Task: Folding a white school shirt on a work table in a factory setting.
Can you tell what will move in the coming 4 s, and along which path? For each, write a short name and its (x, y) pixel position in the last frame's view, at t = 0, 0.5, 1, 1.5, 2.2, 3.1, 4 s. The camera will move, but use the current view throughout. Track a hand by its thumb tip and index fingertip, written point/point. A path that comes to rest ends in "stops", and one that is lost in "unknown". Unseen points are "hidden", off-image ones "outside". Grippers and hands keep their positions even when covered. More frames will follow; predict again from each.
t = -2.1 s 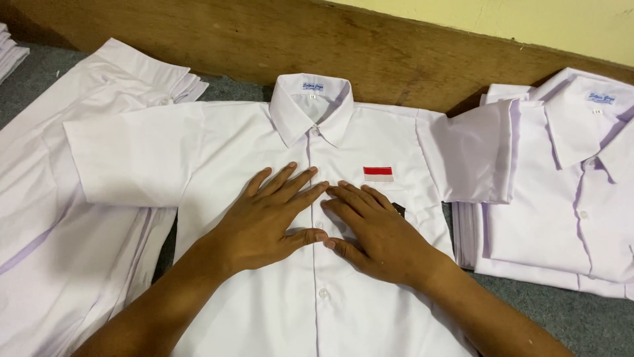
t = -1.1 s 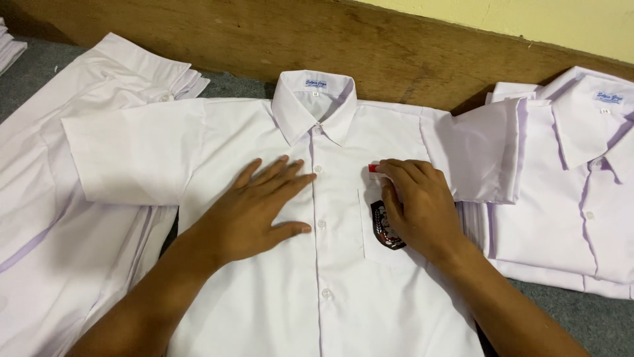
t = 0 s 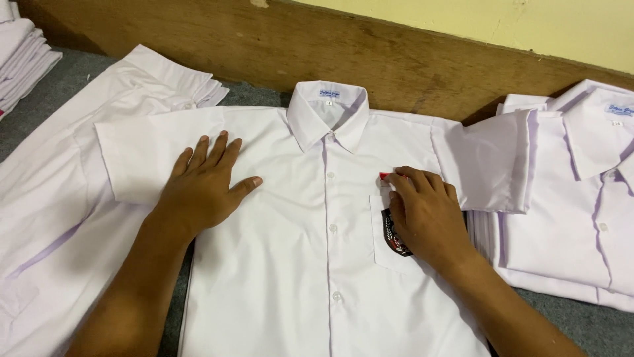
left hand: (254, 177)/(237, 145) (244, 169)/(215, 141) (244, 168)/(216, 141) (245, 168)/(217, 141) (245, 167)/(217, 141) (244, 168)/(217, 141) (401, 136)/(414, 90)
right hand: (395, 195)/(388, 180) (395, 195)/(389, 180) (395, 195)/(388, 180) (396, 195)/(389, 179) (395, 195)/(389, 178) (396, 194)/(389, 179) (526, 183)/(528, 196)

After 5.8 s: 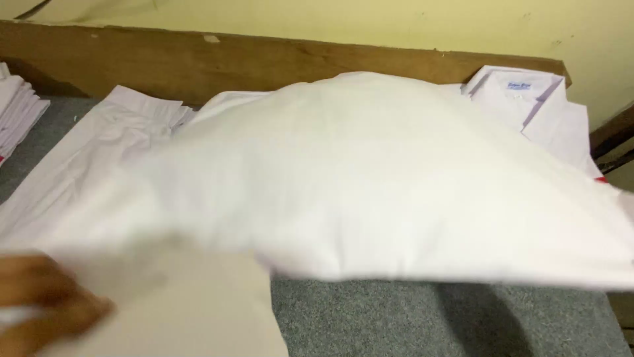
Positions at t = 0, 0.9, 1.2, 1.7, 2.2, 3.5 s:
white short-sleeved school shirt: hidden (337, 270) (337, 270) (353, 236) (346, 255) (346, 255)

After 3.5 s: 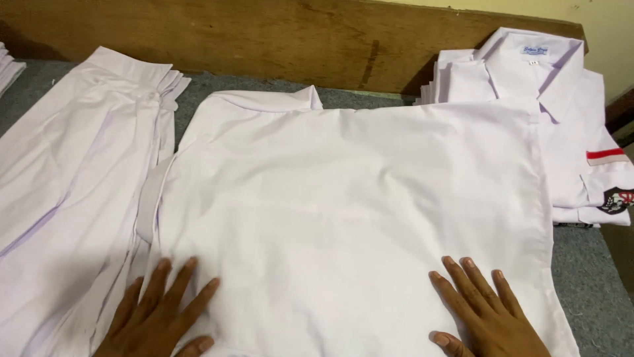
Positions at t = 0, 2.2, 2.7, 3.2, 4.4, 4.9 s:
white short-sleeved school shirt: (352, 233) (353, 235) (350, 234) (366, 209) stops
left hand: (211, 336)/(212, 277) outside outside (153, 239)/(176, 227) (169, 253)/(160, 249) (224, 194)/(214, 193)

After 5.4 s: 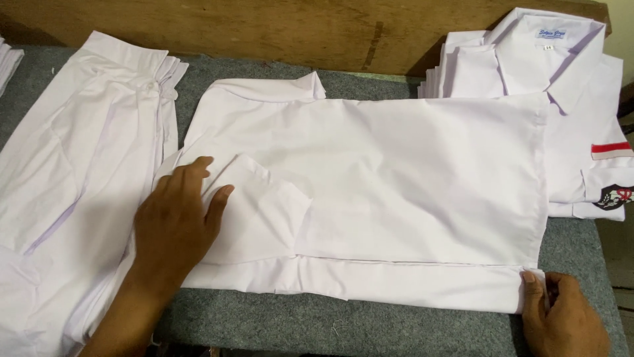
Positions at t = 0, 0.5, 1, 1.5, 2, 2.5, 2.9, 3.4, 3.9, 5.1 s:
white short-sleeved school shirt: (362, 198) (354, 201) (352, 196) (351, 194) (348, 196) (352, 197) (357, 194) stops
left hand: (225, 186)/(205, 167) (169, 265)/(161, 270) (150, 255)/(151, 256) (160, 243)/(153, 252) (164, 243)/(154, 248) (166, 243)/(147, 240) (300, 318)/(297, 269) (273, 305)/(262, 241) (192, 264)/(180, 225) (299, 291)/(292, 240)
right hand: (527, 271)/(546, 282) (401, 302)/(405, 266) (326, 287)/(333, 255) (320, 277)/(328, 248) (400, 278)/(415, 259) (491, 265)/(510, 263) (361, 328)/(365, 280) (409, 322)/(427, 265) (503, 287)/(503, 255) (406, 256)/(409, 222)

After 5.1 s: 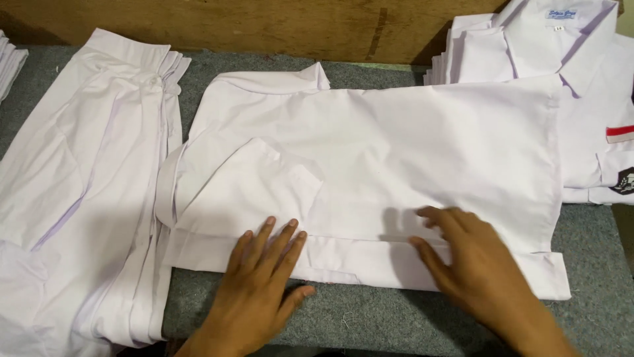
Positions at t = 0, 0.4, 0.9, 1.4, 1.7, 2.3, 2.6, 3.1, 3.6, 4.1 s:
white short-sleeved school shirt: (367, 186) (369, 188) (369, 184) (368, 185) (366, 189) (365, 187) (365, 187) (368, 187) (367, 187) (353, 181)
left hand: (307, 285)/(299, 234) (313, 292)/(314, 242) (248, 268)/(228, 216) (174, 242)/(174, 255) (171, 250)/(167, 265) (264, 227)/(237, 179) (262, 230)/(237, 182) (258, 139)/(247, 140) (259, 132)/(248, 145) (363, 234)/(358, 209)
right hand: (415, 248)/(417, 213) (291, 186)/(305, 175) (320, 160)/(323, 160) (305, 146)/(300, 126) (242, 271)/(234, 224) (271, 235)/(269, 185) (292, 213)/(293, 167) (295, 203)/(295, 168) (304, 194)/(303, 169) (422, 254)/(430, 245)

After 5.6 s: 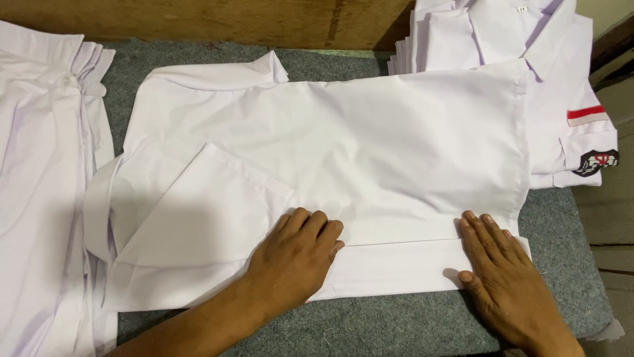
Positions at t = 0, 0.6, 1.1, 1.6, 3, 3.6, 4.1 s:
left hand: (337, 242)/(330, 238) (331, 240)/(332, 236) (339, 283)/(354, 259) (286, 342)/(254, 272) (219, 330)/(158, 276) (224, 317)/(185, 262) (306, 334)/(292, 272)
right hand: (455, 274)/(457, 221) (402, 279)/(394, 223) (432, 284)/(435, 219) (353, 329)/(351, 258) (448, 280)/(454, 221) (365, 312)/(362, 245) (365, 309)/(362, 244)

